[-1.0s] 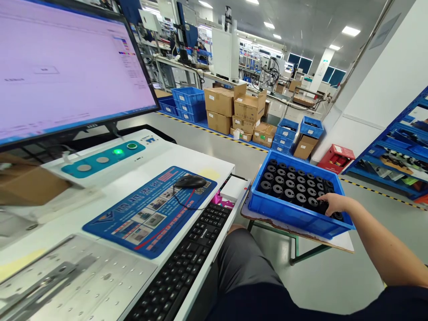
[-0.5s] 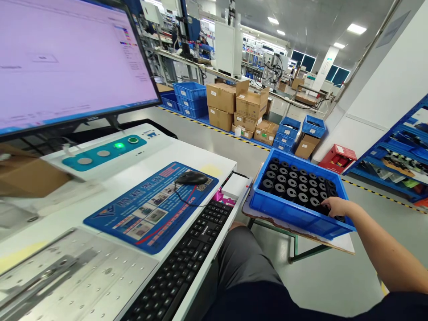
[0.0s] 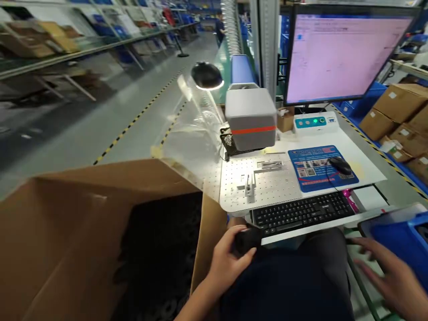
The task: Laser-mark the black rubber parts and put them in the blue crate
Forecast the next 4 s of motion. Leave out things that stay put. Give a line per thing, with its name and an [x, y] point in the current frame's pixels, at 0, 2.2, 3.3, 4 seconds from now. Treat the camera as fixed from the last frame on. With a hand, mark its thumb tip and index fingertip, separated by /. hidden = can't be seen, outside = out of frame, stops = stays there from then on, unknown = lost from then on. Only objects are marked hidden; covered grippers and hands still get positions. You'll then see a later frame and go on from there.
black rubber part: [247, 239] [260, 175] stops
right hand: [361, 267]/[355, 244] [256, 181]/[266, 169] [269, 186]/[271, 177] [294, 236]/[284, 226]

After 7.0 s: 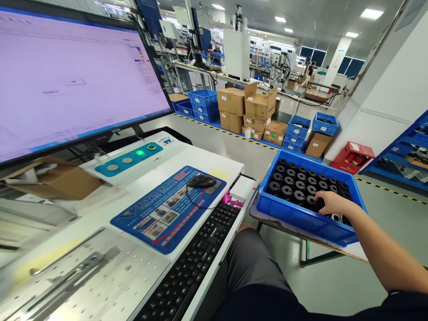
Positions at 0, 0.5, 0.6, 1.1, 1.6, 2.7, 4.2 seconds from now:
right hand: [322, 213]/[315, 201] [322, 214]/[313, 201] [322, 214]/[314, 203] [272, 245]/[266, 232] outside outside outside

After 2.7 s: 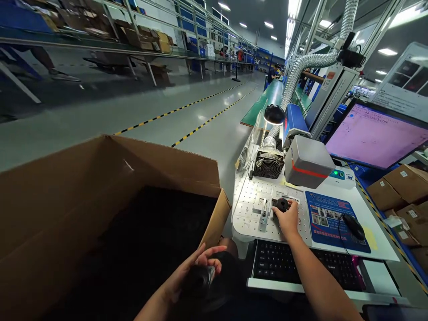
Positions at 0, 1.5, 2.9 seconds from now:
black rubber part: [199, 279] [196, 278] [207, 271]
left hand: [207, 243]/[226, 249] [203, 240]/[225, 245] [213, 253]/[228, 249]
right hand: [275, 207]/[288, 200] [281, 212]/[283, 205] [297, 245]/[296, 235]

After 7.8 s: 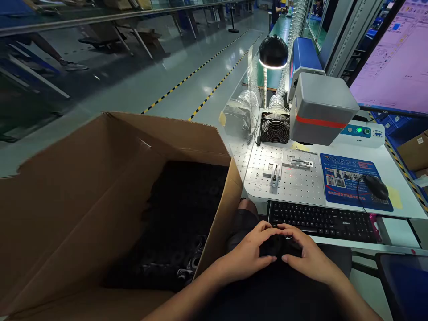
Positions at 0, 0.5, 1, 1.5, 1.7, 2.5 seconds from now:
black rubber part: [278, 247] [286, 242] [292, 171] [288, 168] [289, 169] [292, 168]
left hand: [275, 260]/[286, 233] [247, 225]/[250, 219] [218, 216]/[218, 204] [223, 210]/[221, 203] [219, 212]/[218, 205] [204, 234]/[195, 229]
right hand: [286, 259]/[280, 233] [287, 253]/[283, 226] [285, 175]/[296, 169] [283, 172]/[296, 163] [287, 175]/[295, 166] [304, 192]/[305, 183]

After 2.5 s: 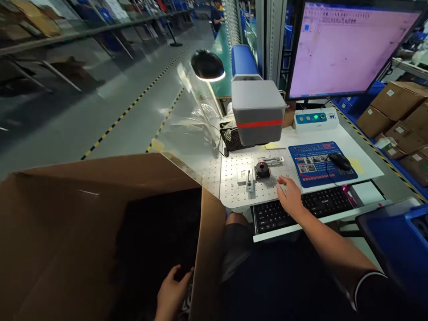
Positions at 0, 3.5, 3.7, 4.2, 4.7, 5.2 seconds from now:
black rubber part: [262, 170] outside outside outside hidden hidden
black rubber part: hidden hidden hidden hidden [254, 242] [268, 262]
black rubber part: hidden hidden hidden hidden [228, 242] [236, 256]
right hand: [279, 189]/[278, 181] outside outside outside [314, 242]/[308, 222] [272, 278]/[254, 255]

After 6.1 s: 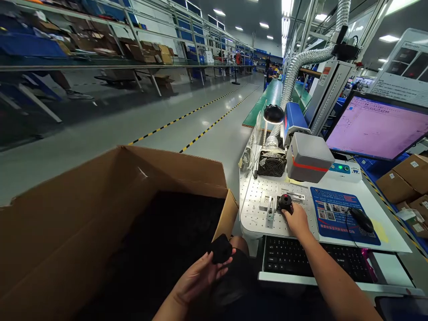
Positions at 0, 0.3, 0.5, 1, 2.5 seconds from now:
right hand: [284, 210]/[287, 209] [286, 209]/[287, 210] [285, 209]/[286, 209] [285, 209]/[287, 207] [308, 256]/[303, 246]

